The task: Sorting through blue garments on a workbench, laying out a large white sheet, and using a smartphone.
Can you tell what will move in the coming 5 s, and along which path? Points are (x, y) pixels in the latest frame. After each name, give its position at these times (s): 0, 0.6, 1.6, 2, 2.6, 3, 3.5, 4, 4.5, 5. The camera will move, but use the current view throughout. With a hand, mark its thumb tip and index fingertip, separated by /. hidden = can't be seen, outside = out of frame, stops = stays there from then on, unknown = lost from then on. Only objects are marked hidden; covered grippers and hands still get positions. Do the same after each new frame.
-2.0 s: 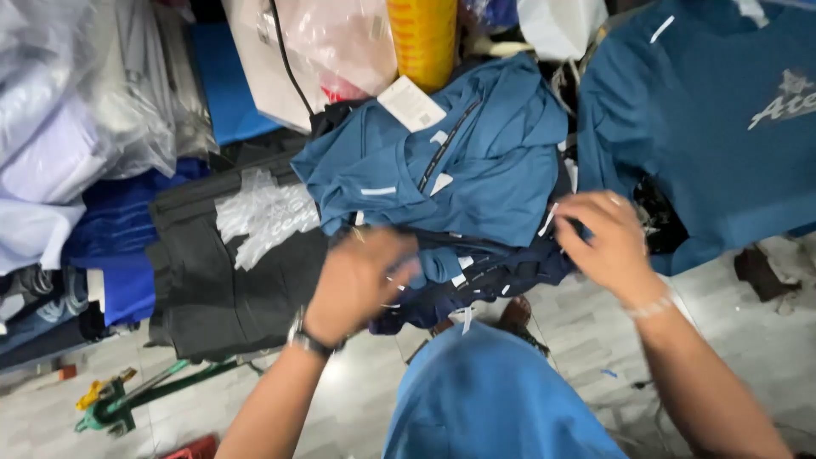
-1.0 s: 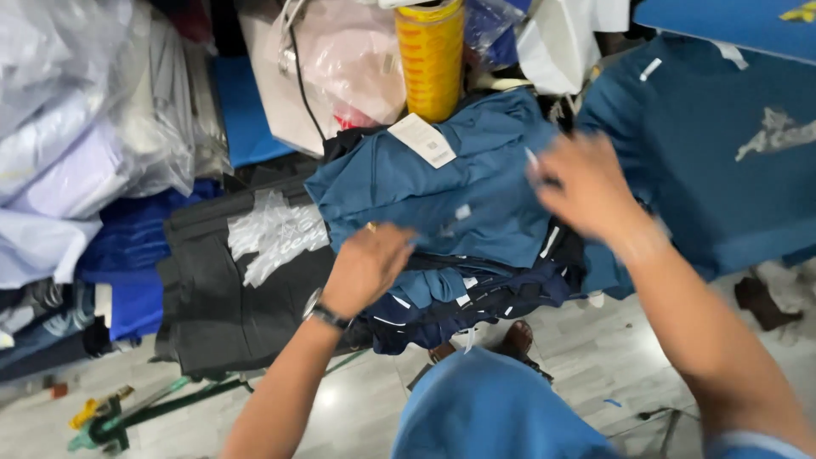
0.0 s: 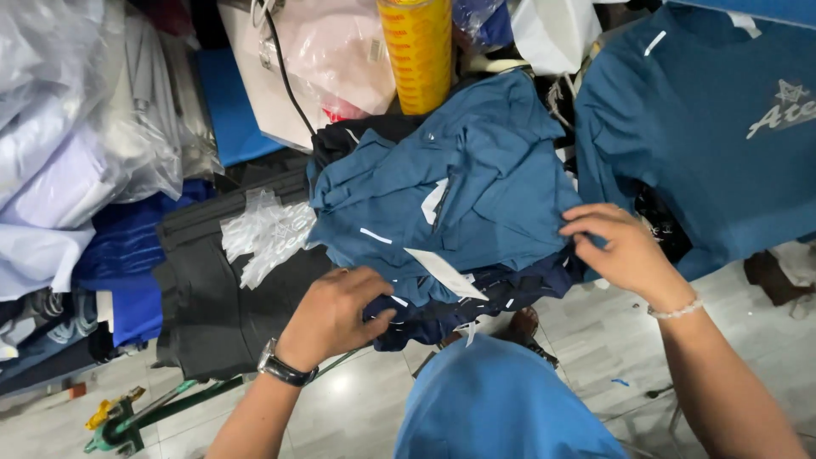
left hand: (390, 311)/(392, 295) (396, 202)/(401, 195) (397, 274)/(388, 262) (435, 197)/(405, 151) (445, 223)/(408, 172) (449, 228)/(419, 187) (449, 234)/(413, 199) (443, 228)/(410, 201) (446, 227)/(413, 201) (444, 228)/(417, 202)
right hand: (576, 240)/(565, 233) (527, 169)/(525, 162) (552, 222)/(543, 222) (484, 180)/(497, 135) (493, 174)/(503, 136) (499, 175)/(507, 135) (629, 212)/(620, 190) outside outside outside

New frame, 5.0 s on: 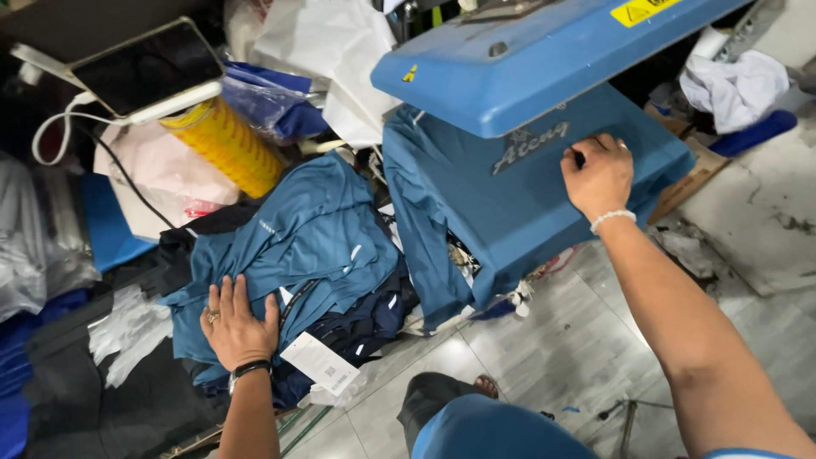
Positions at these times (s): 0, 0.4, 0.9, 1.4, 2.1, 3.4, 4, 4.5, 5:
left hand: (272, 295)/(241, 277) (271, 296)/(240, 277) (272, 297)/(239, 278) (271, 296)/(237, 277) (271, 297)/(237, 277) (277, 297)/(238, 281) (277, 297)/(239, 281) (267, 310)/(235, 292) (180, 352)/(161, 333)

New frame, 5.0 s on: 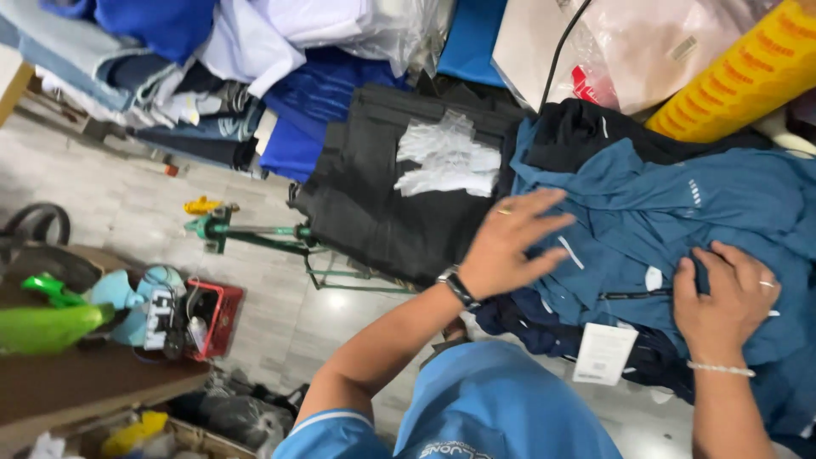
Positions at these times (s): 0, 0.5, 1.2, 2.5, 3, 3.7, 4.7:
left hand: (566, 249)/(569, 216) (436, 204)/(433, 188) (444, 207)/(440, 193) (618, 236)/(631, 202) (636, 235)/(641, 203) (632, 227)/(633, 201) (629, 229)/(629, 204)
right hand: (688, 258)/(697, 254) (688, 258)/(696, 256) (693, 251)/(698, 245) (695, 253)/(704, 247) (749, 264)/(752, 258) (733, 268)/(758, 250) (729, 272)/(753, 250)

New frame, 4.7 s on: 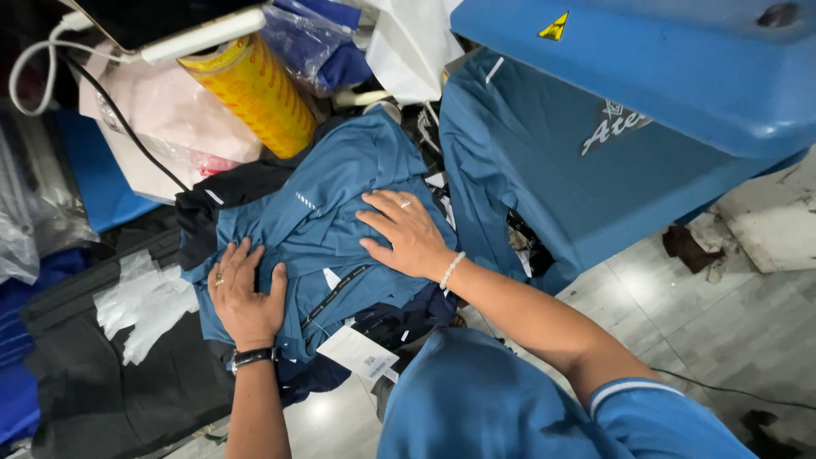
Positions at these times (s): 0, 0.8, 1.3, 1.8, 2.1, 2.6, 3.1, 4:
left hand: (281, 263)/(263, 247) (280, 263)/(262, 247) (320, 281)/(307, 266) (323, 283)/(311, 267) (323, 284)/(312, 270) (313, 288)/(299, 267) stops
right hand: (360, 239)/(356, 215) (360, 237)/(355, 214) (351, 265)/(348, 243) (354, 274)/(351, 255) stops

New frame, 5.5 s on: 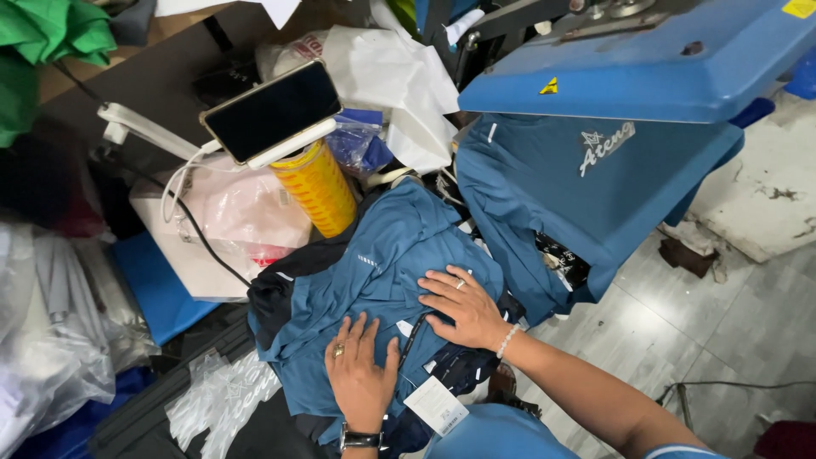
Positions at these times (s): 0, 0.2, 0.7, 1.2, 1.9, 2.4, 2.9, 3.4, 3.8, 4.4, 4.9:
left hand: (394, 339)/(377, 323) (394, 339)/(377, 322) (393, 338)/(377, 322) (394, 339)/(377, 322) (393, 338)/(377, 322) (393, 338)/(377, 322) (393, 338)/(376, 322) (393, 337)/(376, 322) (391, 338)/(377, 323) (386, 341)/(369, 326) (350, 344)/(341, 328)

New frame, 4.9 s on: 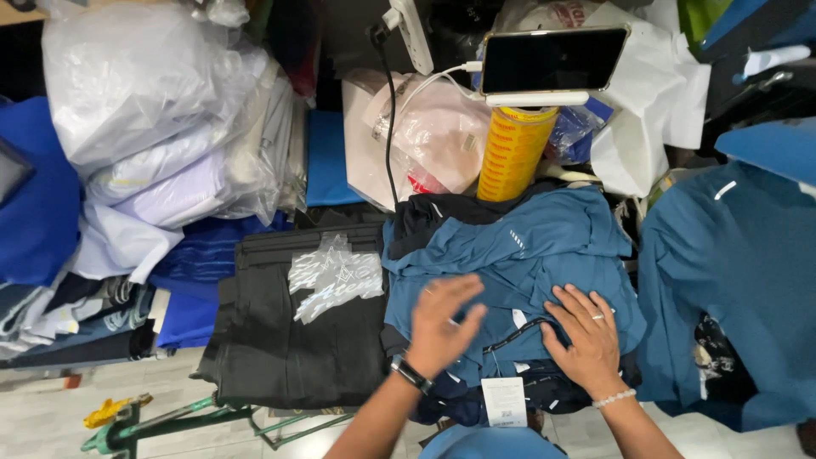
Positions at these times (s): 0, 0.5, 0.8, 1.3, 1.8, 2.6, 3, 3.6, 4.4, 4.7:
left hand: (480, 303)/(480, 285) (393, 169)/(390, 150) (387, 65)/outside (401, 32)/outside (406, 22)/outside (406, 23)/outside (397, 24)/outside (406, 34)/(374, 26) (411, 32)/(369, 14) (418, 11)/outside

